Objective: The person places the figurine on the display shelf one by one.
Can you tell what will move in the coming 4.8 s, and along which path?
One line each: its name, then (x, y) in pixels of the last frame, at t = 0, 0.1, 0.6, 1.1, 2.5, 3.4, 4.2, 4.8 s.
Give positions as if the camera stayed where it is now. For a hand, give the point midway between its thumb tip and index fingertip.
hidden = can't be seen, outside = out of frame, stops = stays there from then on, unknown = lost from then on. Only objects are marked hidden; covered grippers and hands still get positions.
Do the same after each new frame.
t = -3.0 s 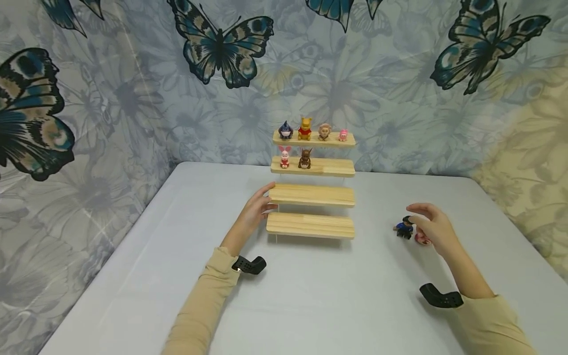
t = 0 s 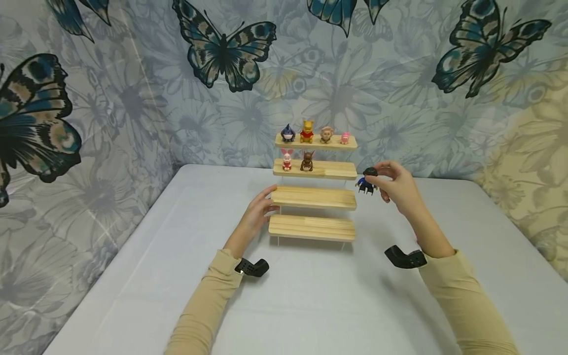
blue and black toy figurine: (367, 181) (362, 177) (341, 165) (330, 162) stops
right hand: (377, 172) (372, 168) (351, 156) (339, 152) (341, 152) (401, 196) (434, 222) (434, 237)

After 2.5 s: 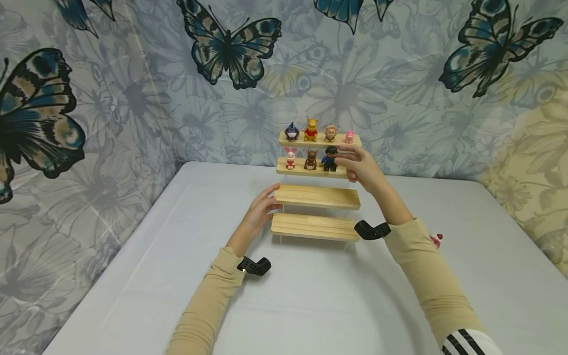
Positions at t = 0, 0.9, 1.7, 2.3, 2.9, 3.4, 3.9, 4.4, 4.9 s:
dark pink bear figurine: (437, 241) (437, 241) (437, 241) (431, 240) (427, 239) (413, 225) (389, 190) (366, 167) (356, 165)
right hand: (345, 152) (406, 196) (439, 223) (439, 238) (438, 238) (424, 223) (400, 188) (377, 167) (366, 162)

